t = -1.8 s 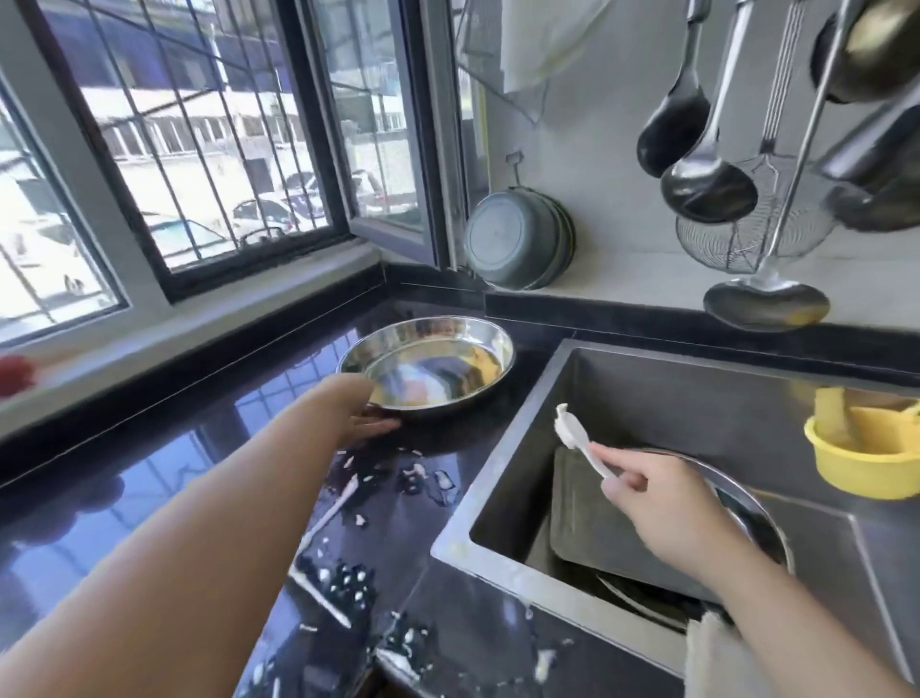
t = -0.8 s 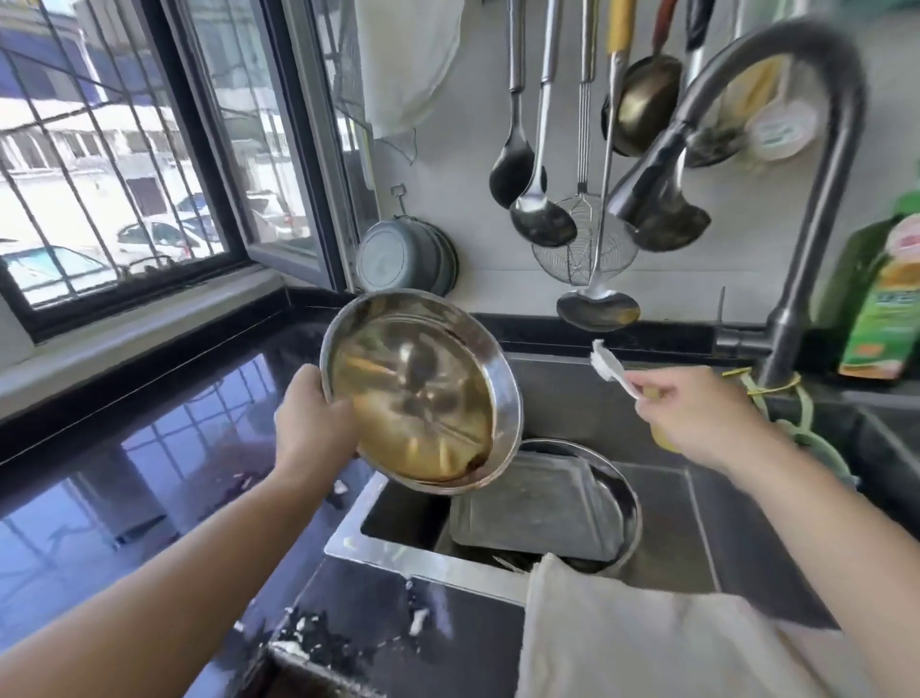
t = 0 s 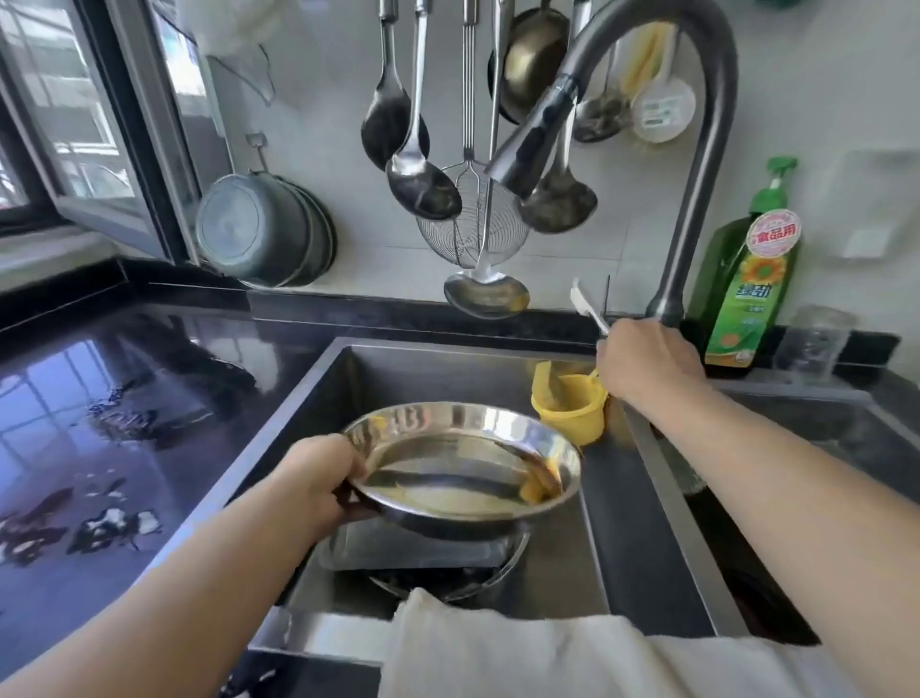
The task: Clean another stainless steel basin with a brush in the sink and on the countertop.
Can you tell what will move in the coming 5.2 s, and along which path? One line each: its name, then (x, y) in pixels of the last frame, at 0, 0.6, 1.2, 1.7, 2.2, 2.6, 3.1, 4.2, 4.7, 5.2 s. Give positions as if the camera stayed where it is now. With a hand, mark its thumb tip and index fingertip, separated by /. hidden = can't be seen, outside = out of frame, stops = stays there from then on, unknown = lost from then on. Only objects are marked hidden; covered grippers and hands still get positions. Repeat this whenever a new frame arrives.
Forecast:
round stainless steel basin: (460, 466) (453, 455) (404, 447) (445, 411) (446, 432) (452, 421) (383, 452) (423, 470) (437, 448) (434, 451)
white dish brush: (591, 309) (576, 298) (580, 292) (585, 300) (575, 290) (575, 290) (585, 297) (423, 435) (419, 405) (424, 434)
metal faucet lever: (607, 298) (588, 297) (604, 290) (605, 293) (588, 298) (589, 297) (605, 291) (584, 297) stops
left hand: (360, 487)/(378, 460) (356, 476)/(366, 452) (303, 433)/(309, 413) (368, 395)/(383, 399) (386, 370)/(396, 355) (406, 341)/(421, 328) (344, 381)/(376, 336) (401, 458)/(413, 440) (441, 476)/(445, 433) (437, 479)/(435, 428)
right hand: (616, 339)/(621, 346) (605, 329)/(613, 328) (606, 325)/(615, 327) (603, 329)/(614, 331) (606, 330)/(609, 331) (607, 329)/(610, 324) (613, 328)/(619, 332) (465, 452)/(418, 410) (456, 423)/(423, 371) (460, 453)/(424, 403)

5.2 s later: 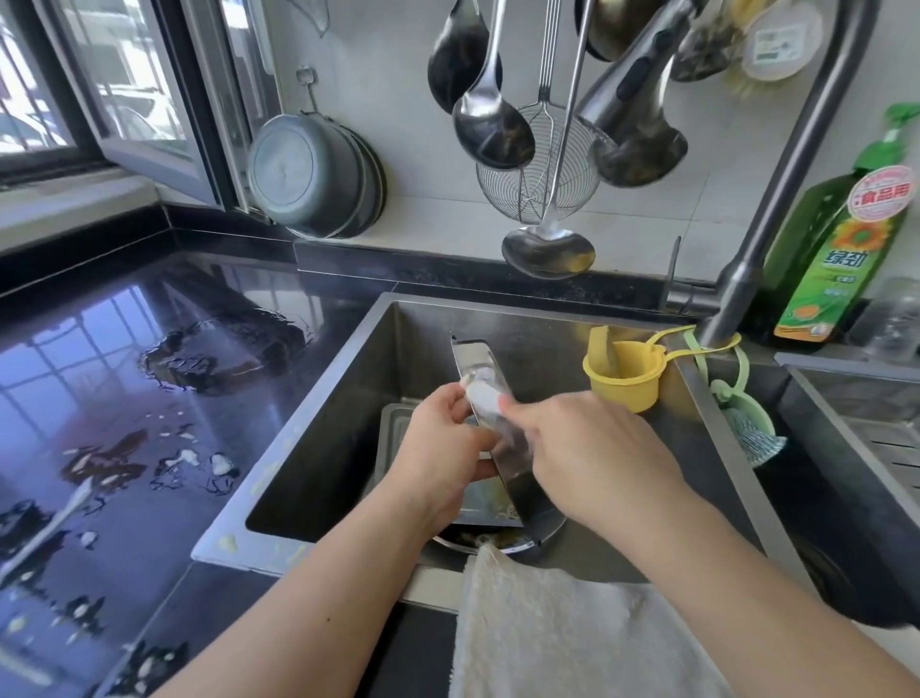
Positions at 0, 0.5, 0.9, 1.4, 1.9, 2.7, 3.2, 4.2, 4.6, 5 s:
round stainless steel basin: (496, 417) (467, 430) (475, 427) (473, 416) (463, 408) (458, 397) stops
white dish brush: (492, 400) (496, 405) (503, 417) (476, 420) (508, 405) (487, 407) (543, 389) (497, 406) (506, 397) (509, 403)
left hand: (500, 445)/(496, 393) (444, 409)/(451, 393) (438, 407)/(449, 396) (441, 403)/(459, 399) (429, 414)/(438, 406) (441, 393)/(475, 387) (442, 382)/(462, 377) (460, 411)/(457, 397) (455, 402)/(449, 391) (448, 394)/(450, 384)
right hand: (529, 421)/(492, 368) (530, 433)/(493, 383) (542, 426)/(499, 389) (508, 432)/(467, 403) (520, 426)/(534, 446) (506, 423)/(523, 442) (555, 408)/(568, 430) (511, 426)/(527, 449) (519, 416)/(533, 438) (523, 424)/(539, 445)

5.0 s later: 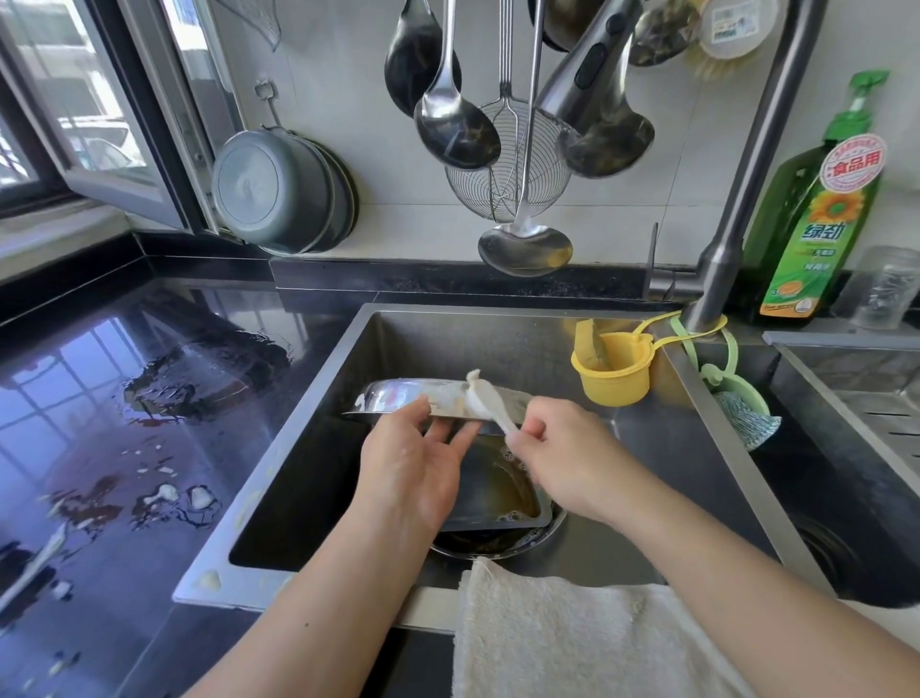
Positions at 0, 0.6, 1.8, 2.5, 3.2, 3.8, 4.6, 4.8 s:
white dish brush: (496, 407) (527, 406) (523, 407) (516, 393) (527, 400) (492, 409) (525, 406) (549, 391)
left hand: (434, 403)/(436, 392) (431, 380)/(454, 379) (478, 425)/(477, 398) (446, 384)/(459, 380) (454, 398)/(456, 379) (461, 397)/(476, 392) (437, 404)/(444, 391) (422, 391)/(423, 374)
right hand: (512, 427)/(529, 448) (542, 421)/(558, 444) (537, 421)/(554, 440) (529, 412)/(544, 437) (540, 417)/(557, 440) (501, 435)/(523, 456) (539, 425)/(555, 443) (554, 408)/(567, 430)

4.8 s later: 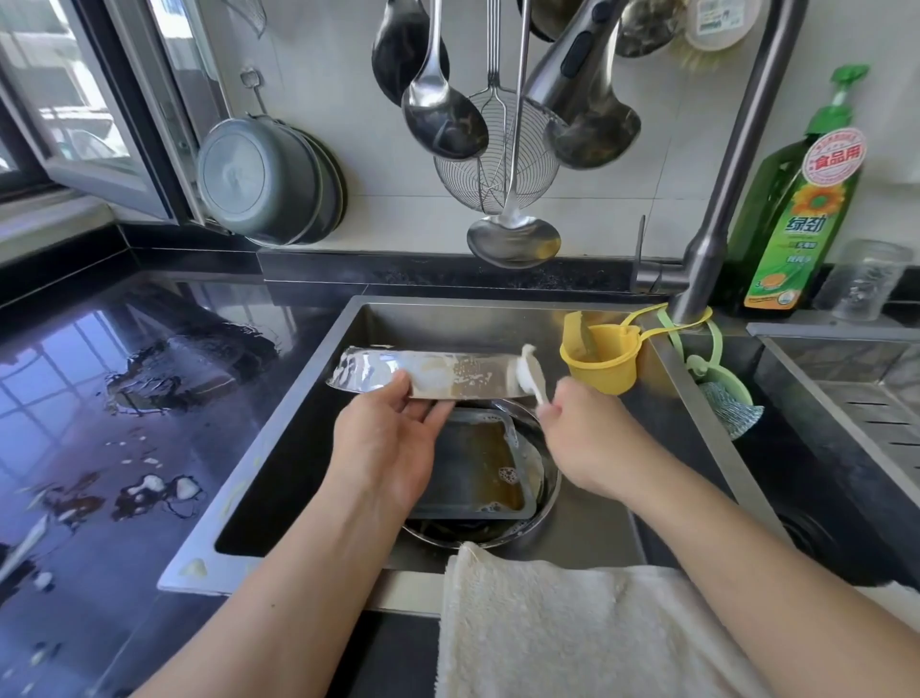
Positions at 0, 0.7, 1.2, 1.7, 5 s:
round stainless steel basin: (434, 374) (426, 356) (433, 368) (437, 359) (450, 386)
white dish brush: (536, 380) (500, 361) (481, 377) (533, 352) (594, 392)
left hand: (410, 380)/(412, 364) (372, 375)/(387, 353) (377, 385)/(385, 374) (365, 389)/(371, 370) (353, 410)/(360, 387)
right hand: (541, 397)/(554, 419) (506, 385)/(525, 409) (496, 399)/(514, 423) (539, 373)/(551, 399) (568, 362)/(571, 381)

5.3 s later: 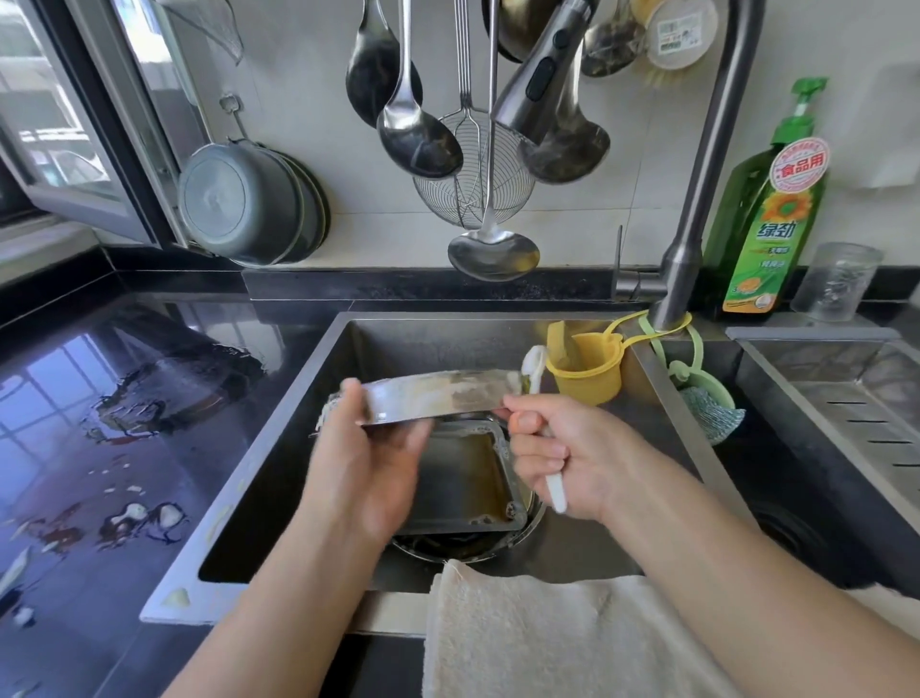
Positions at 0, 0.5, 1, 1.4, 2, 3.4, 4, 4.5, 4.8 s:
round stainless steel basin: (427, 399) (411, 396) (419, 387) (415, 369) (418, 370) (416, 364) (413, 364) (442, 374) (422, 402)
white dish brush: (543, 425) (520, 379) (459, 389) (487, 350) (496, 360) (489, 357) (520, 345) (604, 401) (542, 409)
left hand: (368, 387)/(392, 384) (440, 408)/(446, 390) (453, 410)/(467, 394) (409, 379)/(406, 355) (398, 375)/(401, 353) (367, 367)/(394, 354) (345, 360)/(371, 347) (331, 358)/(355, 354) (435, 396)/(450, 380)
right hand: (502, 402)/(502, 412) (536, 390)/(533, 436) (478, 403)/(496, 456) (507, 368)/(519, 425) (507, 381)/(524, 439) (512, 374)/(530, 433) (539, 363)/(553, 422) (565, 372)/(568, 388) (500, 387)/(493, 425)

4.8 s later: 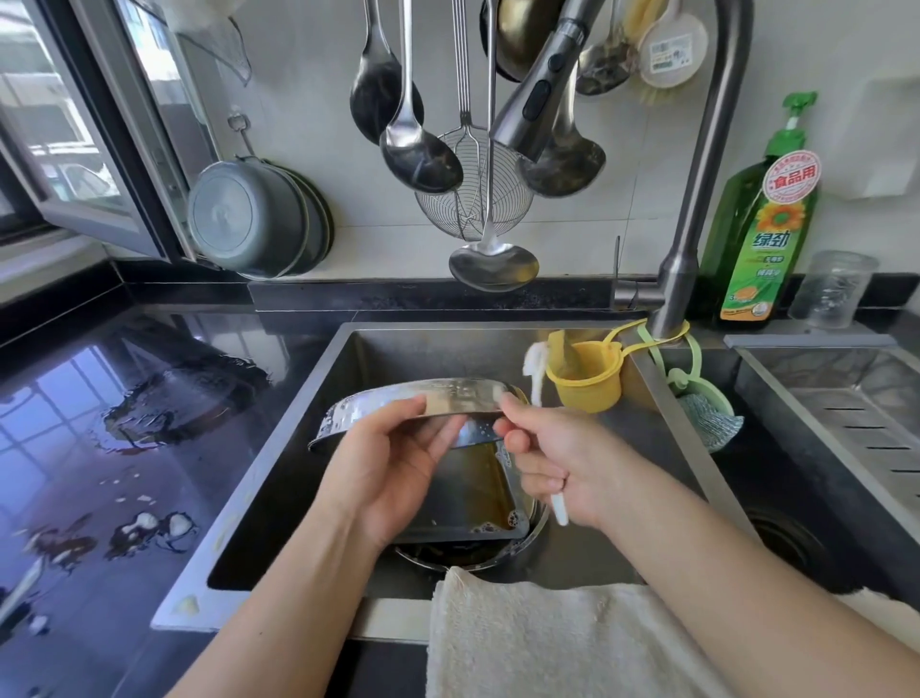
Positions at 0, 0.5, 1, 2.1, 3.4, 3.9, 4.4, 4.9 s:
round stainless steel basin: (424, 412) (412, 381) (395, 369) (407, 373) (389, 365) (356, 373) (372, 364) (383, 358)
white dish brush: (542, 417) (475, 379) (484, 367) (416, 407) (493, 360) (450, 389) (478, 368) (509, 347)
left hand: (437, 406)/(452, 390) (462, 414)/(477, 399) (438, 413)/(450, 378) (383, 392)/(378, 384) (331, 400)/(332, 333) (298, 403)/(298, 358) unknown
right hand: (500, 397)/(494, 434) (493, 401)/(511, 446) (492, 390)/(514, 440) (435, 423)/(472, 465) (507, 384)/(536, 437) (466, 413)/(478, 458) (492, 389)/(497, 439) (531, 367)/(540, 419)

